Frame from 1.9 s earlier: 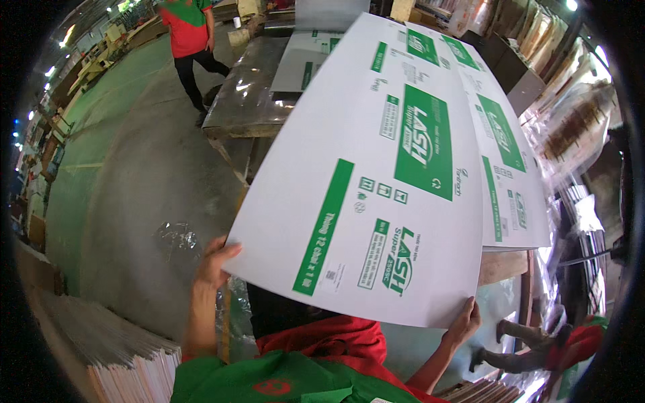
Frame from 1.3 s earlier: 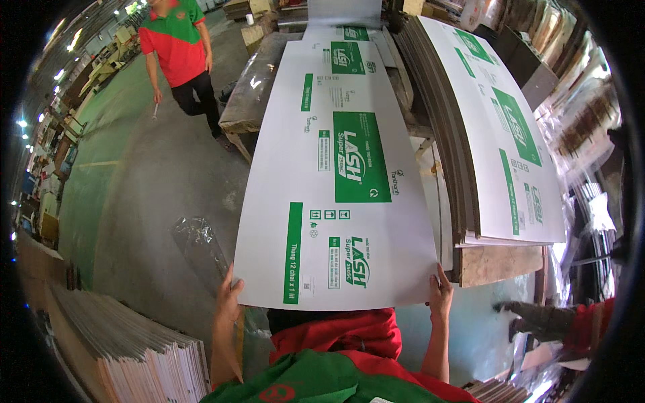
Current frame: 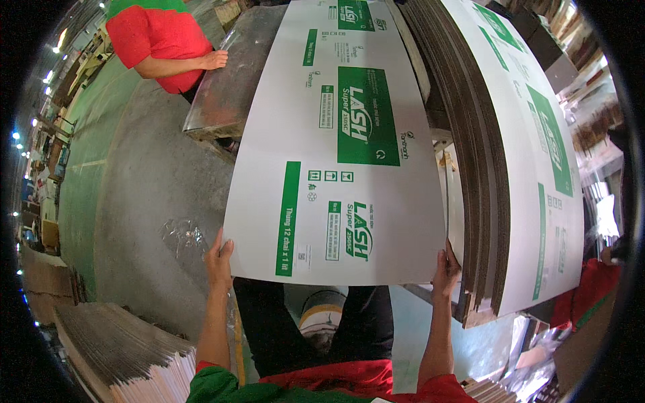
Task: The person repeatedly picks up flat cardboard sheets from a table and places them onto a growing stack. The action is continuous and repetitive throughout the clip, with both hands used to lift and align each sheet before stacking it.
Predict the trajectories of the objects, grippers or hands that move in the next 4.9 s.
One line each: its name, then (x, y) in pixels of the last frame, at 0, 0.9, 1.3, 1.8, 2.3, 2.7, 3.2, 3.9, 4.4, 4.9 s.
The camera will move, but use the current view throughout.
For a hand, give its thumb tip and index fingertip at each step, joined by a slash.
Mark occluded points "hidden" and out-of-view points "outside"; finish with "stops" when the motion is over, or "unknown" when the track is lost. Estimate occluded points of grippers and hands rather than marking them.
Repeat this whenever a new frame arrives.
white cardboard sheet with green print: (345, 119) outside outside outside outside outside hidden hidden hidden hidden
white cardboard sheet with green print: (534, 131) (527, 131) (517, 116) (530, 99) (458, 92) (307, 180) (342, 100) (350, 65) (367, 54) (367, 54)
white cardboard sheet with green print: hidden hidden hidden hidden hidden hidden (547, 128) (547, 128) (545, 140) (547, 176)
left hand: (232, 241)/(224, 229) (348, 220)/(353, 212) (487, 195)/(455, 212) (561, 136)/(537, 144) (268, 292)/(268, 284) (196, 319)/(202, 319) (226, 223)/(228, 226) (247, 149)/(253, 155) (461, 256)/(451, 233) (479, 307)/(485, 270)
right hand: (441, 250)/(448, 238) (528, 213)/(542, 201) (563, 229)/(570, 224) (573, 240)/(573, 231) (562, 284)/(560, 285) (421, 329)/(430, 312) (447, 242)/(449, 233) (434, 159)/(440, 156) (544, 249)/(558, 231) (496, 291)/(511, 253)

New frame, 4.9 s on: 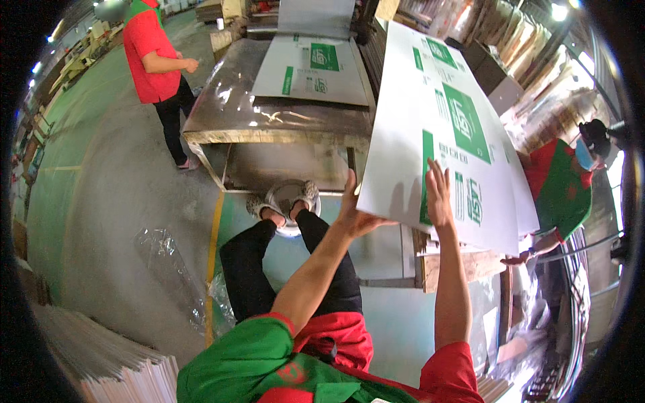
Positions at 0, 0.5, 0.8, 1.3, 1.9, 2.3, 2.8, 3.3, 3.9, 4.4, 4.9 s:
white cardboard sheet with green print: (448, 126) (354, 141) (298, 165) (311, 172) (314, 106) (315, 90) (343, 54) stops
white cardboard sheet with green print: hidden (472, 125) (472, 125) (472, 125) (472, 125) (472, 125) (472, 125) (466, 118) (480, 100) (299, 103) (315, 143)
left hand: (404, 198)/(403, 177) (206, 256)/(210, 246) (201, 282)/(200, 273) (214, 307)/(200, 284) (226, 206)/(215, 196) (231, 161)/(224, 157) (292, 172)/(291, 175) (434, 178)/(430, 190) (482, 83)/(480, 89) (173, 233)/(178, 237) (212, 253)/(213, 257)
right hand: (415, 188)/(419, 161) (463, 273)/(461, 272) (398, 277)/(403, 266) (402, 307)/(408, 293) (394, 219)/(398, 210) (384, 174)/(389, 169) (458, 210)/(483, 192) (470, 184)/(479, 170) (538, 202)/(536, 204) (442, 246)/(441, 229) (412, 275)/(413, 265)

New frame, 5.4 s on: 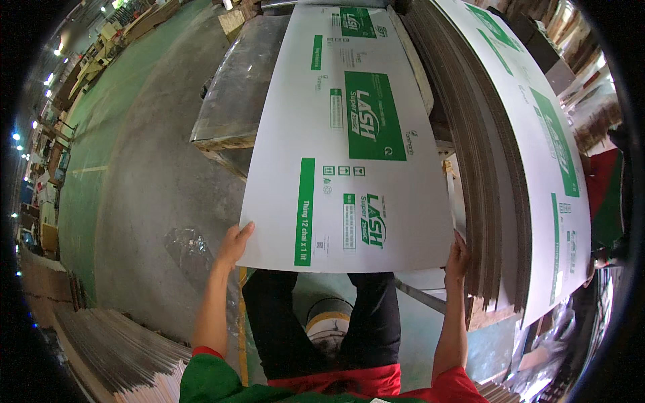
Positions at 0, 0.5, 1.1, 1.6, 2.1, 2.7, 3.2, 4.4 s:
white cardboard sheet with green print: (351, 119) (357, 92) (358, 30) (358, 30) (358, 30) (358, 30) hidden hidden
white cardboard sheet with green print: (542, 141) (542, 141) (547, 177) (493, 212) (362, 291) (369, 305) (370, 91) hidden
white cardboard sheet with green print: hidden hidden hidden (532, 126) (532, 126) (532, 126) (532, 126) (570, 246)
left hand: (252, 222)/(252, 230) (254, 172)/(242, 173) (513, 311)/(497, 317) outside/(289, 398) (242, 360)/(233, 339) (243, 374)/(225, 346) (252, 238)/(239, 216) (403, 286)/(401, 275)
right hand: (453, 239)/(453, 230) (427, 215)/(432, 199) (550, 278)/(555, 256) (543, 358)/(552, 338) (451, 359)/(457, 343) (446, 367)/(450, 355) (451, 256)/(453, 248) (507, 311)/(531, 301)

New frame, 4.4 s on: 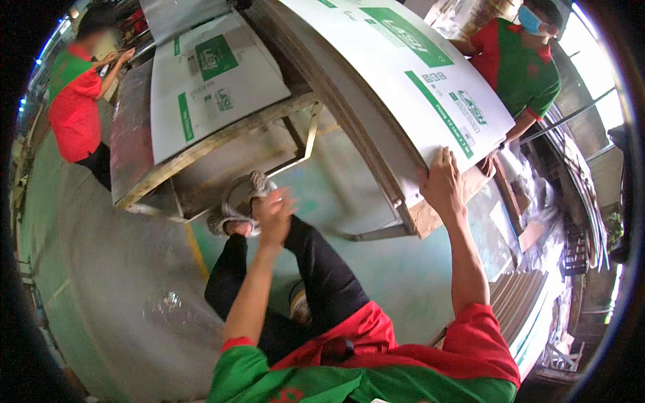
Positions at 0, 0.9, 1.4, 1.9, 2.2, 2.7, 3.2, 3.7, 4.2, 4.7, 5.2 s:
white cardboard sheet with green print: (398, 48) (190, 167) (185, 223) (165, 193) (178, 121) (197, 80) (191, 45) stops
white cardboard sheet with green print: hidden (392, 38) (392, 38) (392, 38) (392, 38) (392, 38) (381, 39) (367, 30) (238, 103) (209, 154) (208, 158)
left hand: (288, 193)/(288, 189) (172, 317)/(181, 319) (200, 327)/(201, 323) (204, 339)/(184, 322) (172, 264)/(161, 250) (165, 195)/(157, 190) (239, 182)/(241, 178) (359, 86)/(364, 97) (186, 311)/(192, 305) (203, 318)/(183, 305) (198, 336)/(185, 322)
right hand: (423, 170)/(443, 147) (485, 206)/(460, 191) (384, 252)/(381, 234) (388, 249)/(387, 233) (351, 189)/(352, 178) (312, 123)/(315, 114) (393, 92)/(392, 74) (458, 78)/(468, 71) (445, 190)/(437, 168) (380, 227)/(377, 212) (387, 251)/(389, 237)

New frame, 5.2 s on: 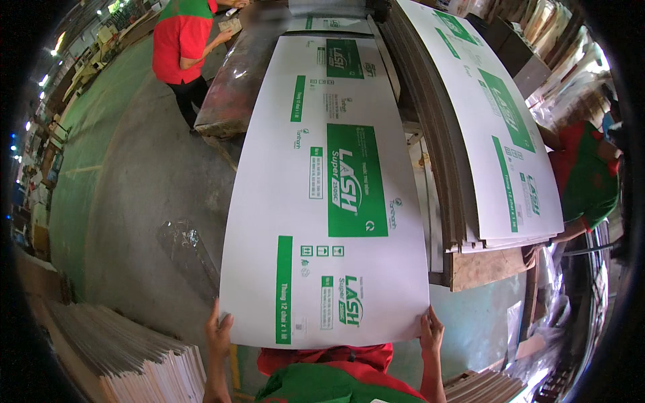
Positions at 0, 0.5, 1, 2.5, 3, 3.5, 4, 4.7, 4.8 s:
white cardboard sheet with green print: (333, 179) (336, 117) (335, 89) hidden (324, 21) (324, 21) hidden hidden hidden
white cardboard sheet with green print: (496, 113) (496, 113) (496, 113) (350, 117) (331, 160) (332, 161) (334, 95) (369, 68) (369, 68)
left hand: (231, 316)/(220, 297) (244, 221)/(235, 213) (249, 161)/(247, 161) (214, 271)/(219, 262) (236, 299)/(223, 269) (235, 289)/(221, 264) (247, 198)/(235, 184) (330, 162)/(326, 155) (385, 189)/(387, 191)
right hand: (424, 315)/(430, 304) (420, 231)/(424, 226) (409, 169)/(410, 167) (470, 269)/(473, 256) (433, 283)/(438, 270) (430, 287)/(435, 276) (422, 205)/(424, 199) (451, 179)/(459, 150) (493, 175)/(505, 157)

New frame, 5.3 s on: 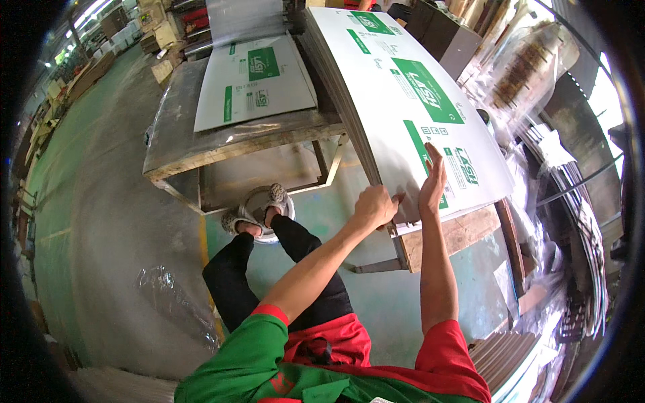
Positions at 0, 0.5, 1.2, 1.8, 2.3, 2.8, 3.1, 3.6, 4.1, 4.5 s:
white cardboard sheet with green print: (415, 96) (379, 103) (259, 207) (262, 164) (259, 121) (288, 93) stops
white cardboard sheet with green print: hidden hidden (429, 104) (429, 104) (429, 104) (429, 104) (431, 107) (373, 103) (257, 150) (269, 187)
left hand: (400, 198)/(381, 207) (242, 217)/(252, 206) (206, 341)/(202, 332) (205, 293)/(194, 283) (198, 229)/(189, 222) (226, 190)/(230, 194) (410, 193)/(410, 204) (260, 185)/(270, 184) (174, 307)/(179, 298) (215, 340)/(209, 329)
right hand: (442, 158)/(428, 145) (524, 234)/(513, 229) (396, 299)/(397, 286) (390, 253)/(390, 245) (367, 201)/(367, 194) (344, 228)/(345, 209) (426, 229)/(438, 212) (507, 240)/(516, 240) (404, 258)/(406, 245) (398, 290)/(400, 277)

